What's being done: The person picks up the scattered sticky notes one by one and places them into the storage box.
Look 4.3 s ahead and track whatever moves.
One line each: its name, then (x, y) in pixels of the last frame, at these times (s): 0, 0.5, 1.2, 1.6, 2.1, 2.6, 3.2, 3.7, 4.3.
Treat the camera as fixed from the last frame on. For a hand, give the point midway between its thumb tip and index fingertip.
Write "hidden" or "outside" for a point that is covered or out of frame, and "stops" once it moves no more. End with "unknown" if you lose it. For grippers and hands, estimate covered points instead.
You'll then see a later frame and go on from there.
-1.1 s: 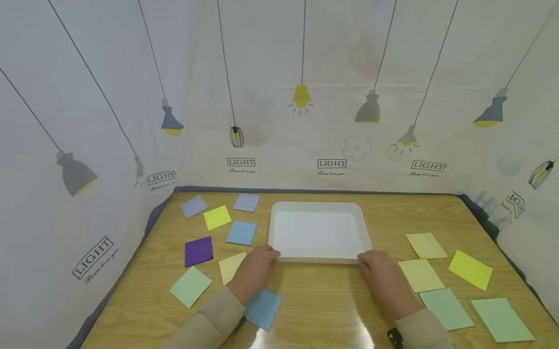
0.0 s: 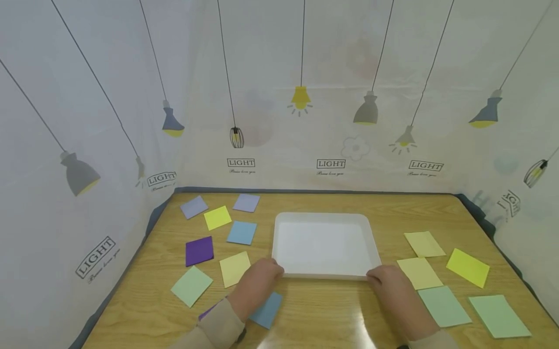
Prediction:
white plastic tray: (325, 245) (327, 254) stops
left hand: (282, 273) (280, 281) stops
right hand: (364, 274) (367, 285) (366, 288) (371, 278) (396, 259) (411, 258) (416, 262) (417, 269) (415, 270)

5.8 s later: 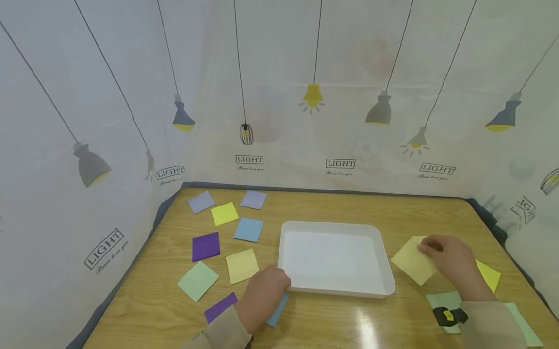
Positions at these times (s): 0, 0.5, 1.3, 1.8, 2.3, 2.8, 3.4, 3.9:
pale yellow sticky note pad: (415, 260) (402, 257) (381, 258) (370, 266) (367, 274) stops
right hand: (415, 241) (397, 236) (374, 239) (361, 247) (357, 255) (356, 258) stops

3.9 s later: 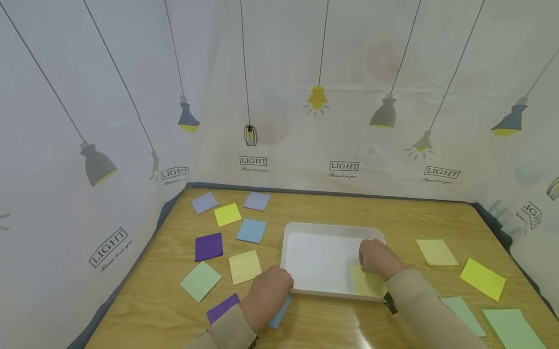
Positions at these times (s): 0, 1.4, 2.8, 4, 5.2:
right hand: (362, 262) (364, 250) (422, 238) (432, 248) unknown

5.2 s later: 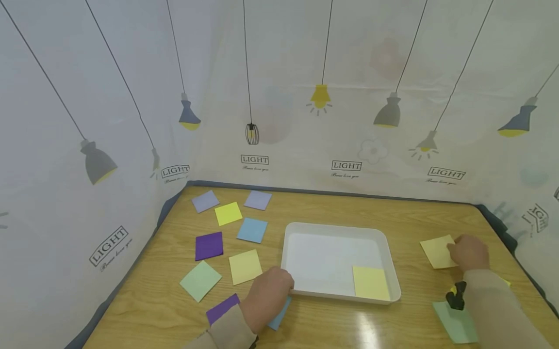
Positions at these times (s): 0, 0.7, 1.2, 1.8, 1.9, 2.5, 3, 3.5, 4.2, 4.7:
pale yellow sticky note pad: hidden (437, 248) (435, 244) (429, 245) (425, 245) (413, 246) (401, 249) (386, 255) (375, 267) (372, 275)

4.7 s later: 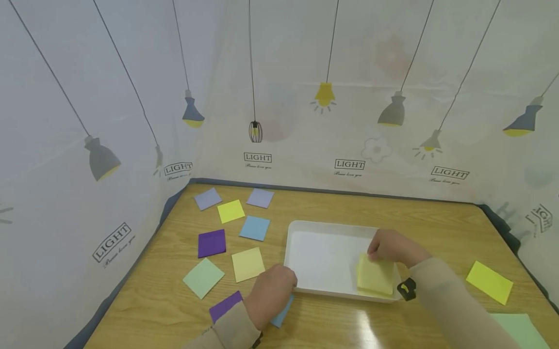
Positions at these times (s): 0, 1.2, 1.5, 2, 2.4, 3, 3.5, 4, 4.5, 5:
right hand: (366, 253) (364, 261) (364, 262) (363, 263) (363, 262) (364, 261) (366, 257) (375, 255) (385, 255) (396, 258)

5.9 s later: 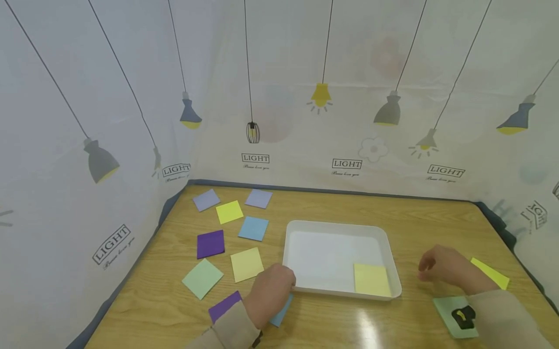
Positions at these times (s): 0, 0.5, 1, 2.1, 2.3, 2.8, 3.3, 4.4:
light green sticky note pad: (456, 318) (456, 318) (456, 318) (460, 318) (460, 318) (462, 316) (459, 312) (441, 286)
right hand: (412, 269) (423, 281) (429, 290) (431, 293) (430, 292) (431, 290) (429, 288) (420, 264)

